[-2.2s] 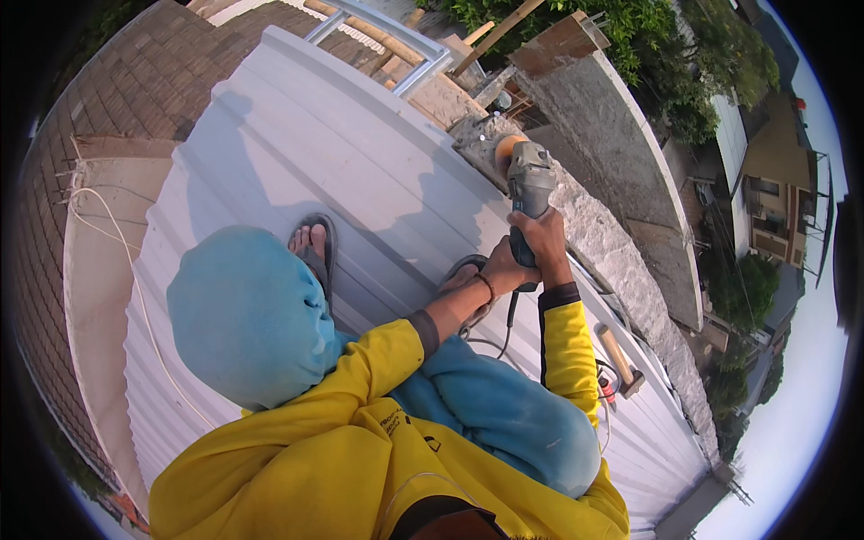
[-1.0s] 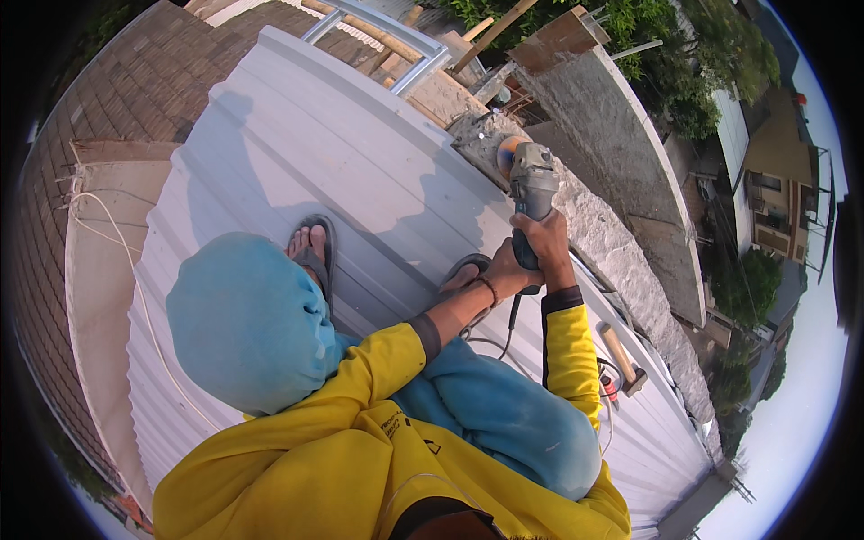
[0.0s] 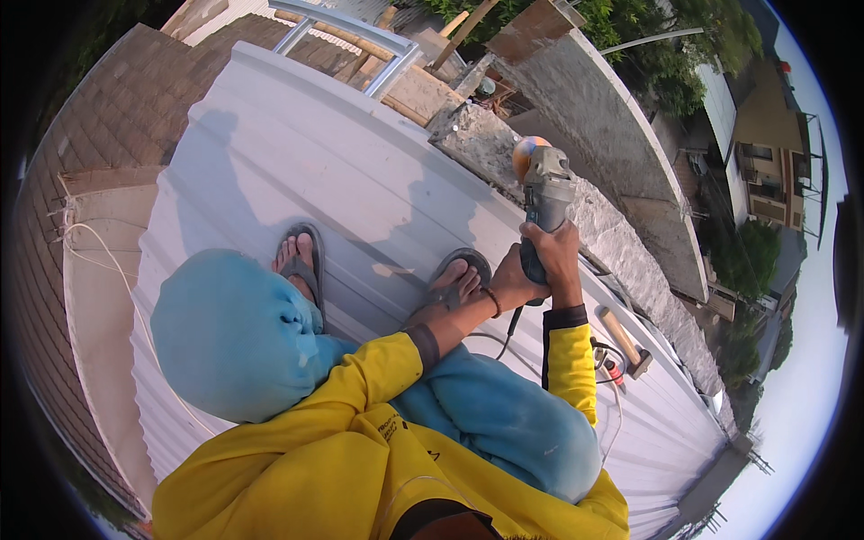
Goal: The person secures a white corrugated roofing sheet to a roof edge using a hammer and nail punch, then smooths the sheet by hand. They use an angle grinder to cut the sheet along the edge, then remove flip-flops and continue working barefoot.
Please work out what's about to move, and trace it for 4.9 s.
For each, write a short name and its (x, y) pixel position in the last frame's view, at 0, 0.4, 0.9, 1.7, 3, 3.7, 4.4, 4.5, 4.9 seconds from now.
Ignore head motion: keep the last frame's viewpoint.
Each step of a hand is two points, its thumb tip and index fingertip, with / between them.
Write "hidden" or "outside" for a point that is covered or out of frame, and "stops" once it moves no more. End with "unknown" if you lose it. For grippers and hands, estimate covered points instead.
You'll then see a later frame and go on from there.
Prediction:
gray corded angle grinder with orange disc: (545, 207) (509, 170) (507, 167) (499, 153) (492, 145) (493, 148) (414, 177) (414, 179) (424, 172)
left hand: (553, 291)/(538, 251) (532, 253)/(516, 218) (530, 249)/(516, 216) (528, 231)/(515, 202) (513, 217)/(503, 196) (516, 220)/(509, 202) (458, 245)/(443, 220) (455, 244)/(441, 220) (463, 242)/(452, 220)
right hand: (526, 226)/(536, 224) (491, 192)/(509, 188) (487, 188)/(508, 185) (481, 174)/(505, 173) (477, 163)/(500, 168) (479, 168)/(502, 169) (408, 207)/(433, 191) (408, 207)/(432, 192) (417, 201)/(439, 191)

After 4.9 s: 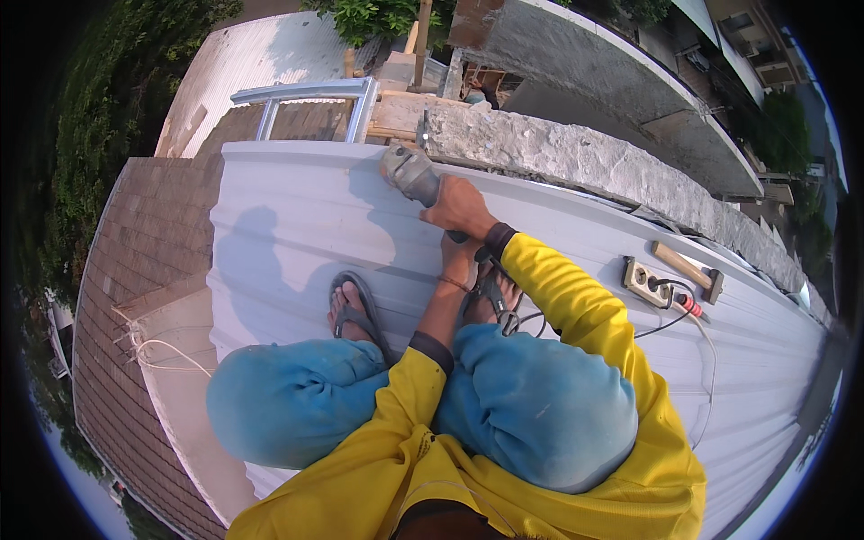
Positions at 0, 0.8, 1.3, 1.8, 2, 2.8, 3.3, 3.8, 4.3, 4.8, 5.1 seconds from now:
gray corded angle grinder with orange disc: (424, 186) (430, 181) (437, 185) (440, 182) stops
left hand: (485, 233)/(470, 218) (494, 225)/(484, 217) (505, 224)/(490, 216) (512, 225)/(492, 211) stops
right hand: (427, 215)/(446, 197) (429, 210)/(449, 190) (437, 213)/(456, 191) (442, 212)/(459, 186) stops

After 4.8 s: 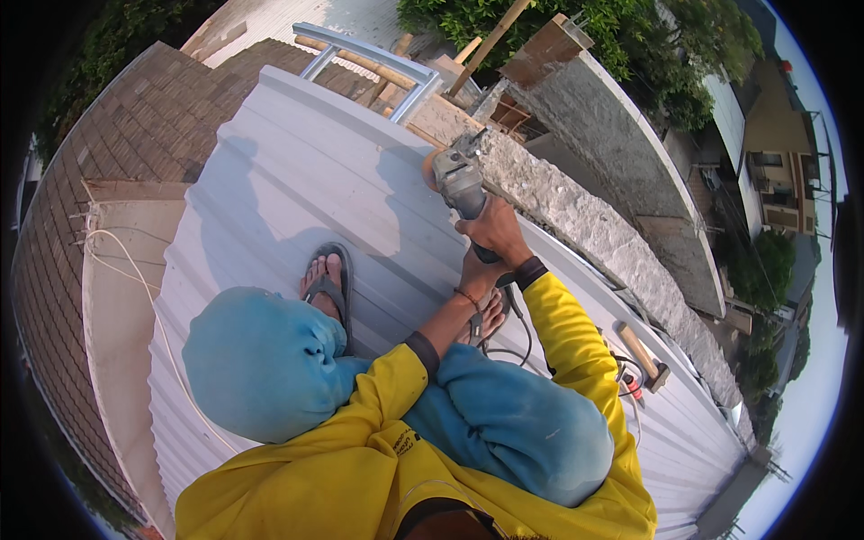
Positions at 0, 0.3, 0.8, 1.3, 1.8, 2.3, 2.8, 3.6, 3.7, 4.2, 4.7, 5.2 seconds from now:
gray corded angle grinder with orange disc: (466, 196) (465, 195) (467, 198) (467, 197) (467, 195) (468, 195) (471, 200) (481, 193) (468, 183) (462, 163) (468, 171) (458, 164)
left hand: (515, 262)/(498, 242) (516, 262)/(498, 242) (519, 265)/(499, 244) (519, 265)/(499, 246) (518, 263)/(499, 243) (518, 262)/(500, 242) (524, 266)/(507, 244) (526, 269)/(503, 239) (511, 256)/(495, 230) (494, 230)/(484, 212) (502, 244)/(492, 222) (489, 229)/(478, 208)
right hand: (461, 226)/(480, 210) (461, 226)/(478, 207) (462, 227)/(480, 211) (463, 227)/(480, 209) (463, 226)/(479, 211) (465, 227)/(482, 211) (467, 228)/(487, 215) (473, 222)/(491, 203) (460, 209)/(481, 199) (450, 187)/(474, 186) (459, 199)/(479, 198) (448, 188)/(466, 187)

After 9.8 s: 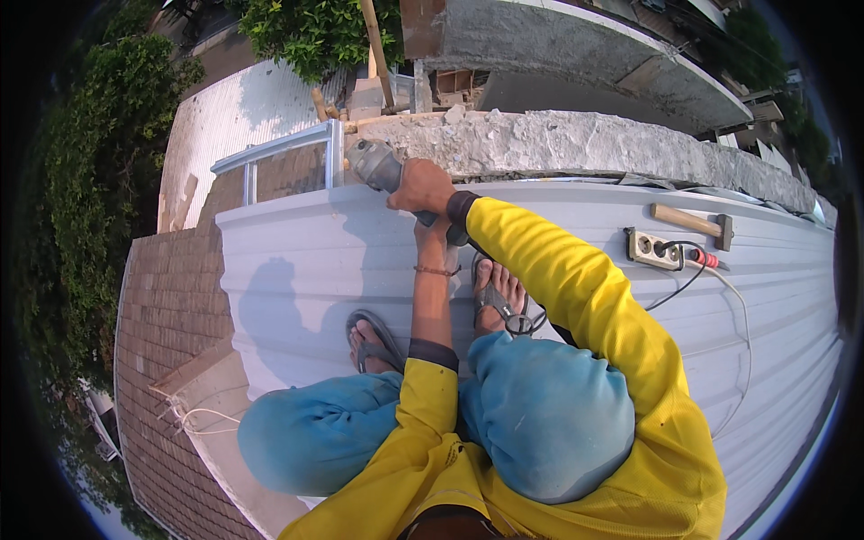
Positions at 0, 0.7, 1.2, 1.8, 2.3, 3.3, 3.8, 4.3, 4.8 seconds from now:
gray corded angle grinder with orange disc: (390, 175) (391, 175) (390, 174) (389, 173) (388, 172) (393, 175) (405, 167) (381, 199) (467, 161)
left hand: (452, 207)/(439, 197) (450, 210)/(437, 198) (447, 208)/(435, 197) (443, 205)/(434, 195) (442, 207)/(432, 195) (467, 214)/(435, 202) (483, 211)/(444, 196) (463, 222)/(438, 214) (549, 212)/(514, 190)
right hand: (394, 202)/(411, 186) (393, 202)/(409, 187) (393, 201)/(409, 184) (389, 201)/(405, 182) (388, 198)/(405, 181) (385, 207)/(419, 191) (398, 200)/(427, 187) (386, 224)/(404, 194) (462, 191)/(487, 164)

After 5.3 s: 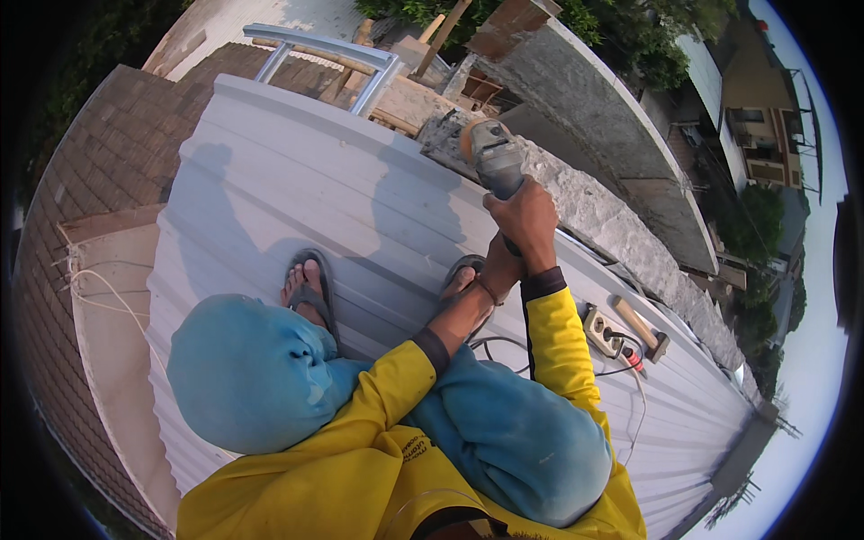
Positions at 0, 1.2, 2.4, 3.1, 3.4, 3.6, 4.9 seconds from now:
gray corded angle grinder with orange disc: (501, 173) (487, 181) (442, 163) (421, 159) (422, 151) (423, 151) (423, 136)
left hand: (543, 251)/(527, 219) (528, 244)/(512, 220) (483, 234)/(473, 217) (456, 225)/(457, 217) (436, 208)/(452, 214) (436, 207)/(452, 215) (426, 186)/(451, 201)
right hand: (490, 200)/(518, 192) (472, 205)/(501, 196) (421, 185)/(469, 176) (425, 190)/(446, 162) (424, 183)/(450, 155) (423, 184)/(450, 154) (422, 167)/(449, 143)

